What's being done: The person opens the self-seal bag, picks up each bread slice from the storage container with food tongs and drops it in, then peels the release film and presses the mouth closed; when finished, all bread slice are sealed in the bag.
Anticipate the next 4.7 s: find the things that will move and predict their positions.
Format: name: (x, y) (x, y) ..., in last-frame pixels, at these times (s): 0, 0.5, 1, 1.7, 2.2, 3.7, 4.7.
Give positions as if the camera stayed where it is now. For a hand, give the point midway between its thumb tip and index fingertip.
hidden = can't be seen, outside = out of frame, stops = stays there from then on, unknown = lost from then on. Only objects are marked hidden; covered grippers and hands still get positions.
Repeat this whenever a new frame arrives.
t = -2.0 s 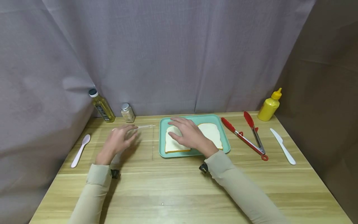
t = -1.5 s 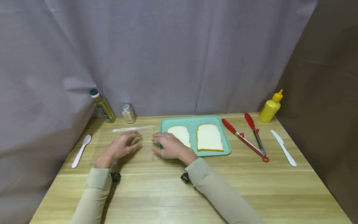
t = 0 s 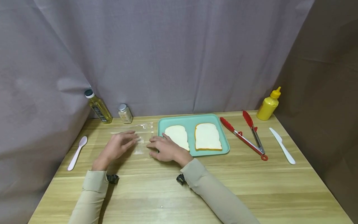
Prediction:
red-tipped metal food tongs: (247, 136) (247, 136) (247, 136) (247, 136) (247, 136) (247, 134) (238, 136)
left hand: (144, 139) (143, 137) (141, 135) stops

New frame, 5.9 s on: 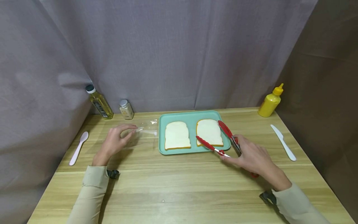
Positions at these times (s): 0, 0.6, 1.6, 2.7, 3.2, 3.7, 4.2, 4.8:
red-tipped metal food tongs: (229, 148) (226, 134) (224, 142) (229, 136) (224, 136) (220, 137) (218, 137) (222, 134)
white bread slice: (209, 133) (205, 126) (206, 124) (204, 122) stops
right hand: (233, 149) (231, 137) (230, 143) (234, 140) (230, 138) (227, 136) (224, 136) (228, 135)

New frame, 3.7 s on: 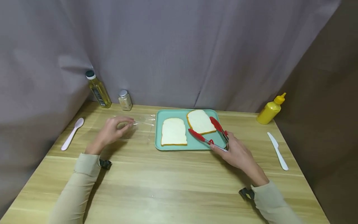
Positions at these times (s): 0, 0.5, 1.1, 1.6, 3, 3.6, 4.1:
red-tipped metal food tongs: (218, 138) (216, 138) (219, 136) (221, 137) (224, 132) (218, 136) (220, 137)

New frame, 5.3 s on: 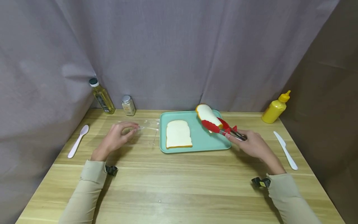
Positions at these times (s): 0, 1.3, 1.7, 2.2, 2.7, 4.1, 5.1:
red-tipped metal food tongs: (230, 131) (206, 133) (190, 133) (180, 132) (176, 134) (173, 135) (166, 134)
white bread slice: (209, 118) (178, 124) (165, 130) (156, 129) (151, 131) (149, 134) (143, 132)
right hand: (235, 133) (213, 134) (198, 135) (189, 133) (184, 134) (181, 135) (174, 135)

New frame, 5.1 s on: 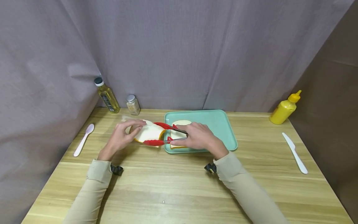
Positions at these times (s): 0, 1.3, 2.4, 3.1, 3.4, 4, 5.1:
clear self-seal plastic bag: (140, 131) (136, 128) (134, 124) (135, 127) (135, 127) (139, 137) (141, 136)
red-tipped metal food tongs: (170, 134) (161, 134) (156, 135) (156, 135) (157, 135) (159, 132) (190, 139)
white bread slice: (147, 132) (139, 129) (134, 127) (136, 130) (136, 128) (140, 137) (138, 136)
right hand: (179, 135) (170, 136) (164, 136) (165, 137) (165, 136) (166, 134) (196, 141)

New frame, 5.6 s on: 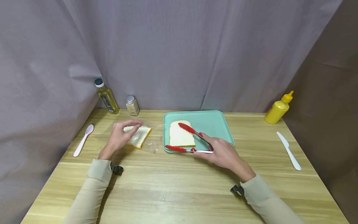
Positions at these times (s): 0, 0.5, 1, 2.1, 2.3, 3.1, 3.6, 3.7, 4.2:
red-tipped metal food tongs: (196, 142) (205, 141) (204, 141) (215, 135) (217, 135) (219, 133) (210, 138) (209, 139) (204, 145)
white bread slice: (182, 134) (186, 130) (188, 130) (191, 124) (191, 123) (190, 122) (178, 129) (176, 131) (171, 140)
right hand: (202, 144) (213, 140) (213, 141) (223, 136) (224, 135) (227, 135) (219, 140) (217, 141) (213, 147)

